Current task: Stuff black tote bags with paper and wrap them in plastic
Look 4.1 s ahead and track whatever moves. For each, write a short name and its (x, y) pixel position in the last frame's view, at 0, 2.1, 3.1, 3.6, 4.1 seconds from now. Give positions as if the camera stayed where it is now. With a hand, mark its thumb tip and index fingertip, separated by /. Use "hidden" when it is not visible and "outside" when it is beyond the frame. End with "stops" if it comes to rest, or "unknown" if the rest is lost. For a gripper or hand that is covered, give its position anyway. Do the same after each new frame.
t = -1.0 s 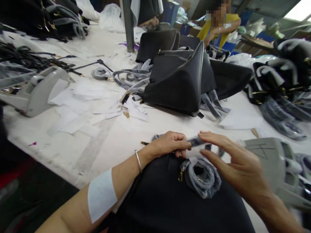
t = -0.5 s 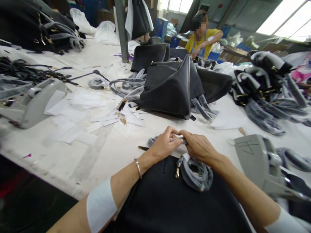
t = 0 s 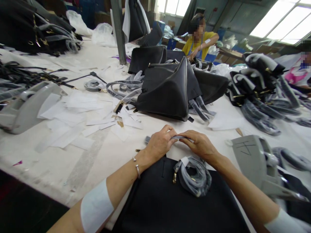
black tote bag with plastic-wrapped handles: (177, 204) (165, 175) (174, 193) (181, 205) (182, 211)
left hand: (177, 138)/(177, 135) (186, 135)/(186, 138) unknown
right hand: (181, 139)/(177, 137) (117, 126)/(119, 127) (134, 129)/(138, 131) (199, 156)/(191, 148) (189, 157)/(181, 148)

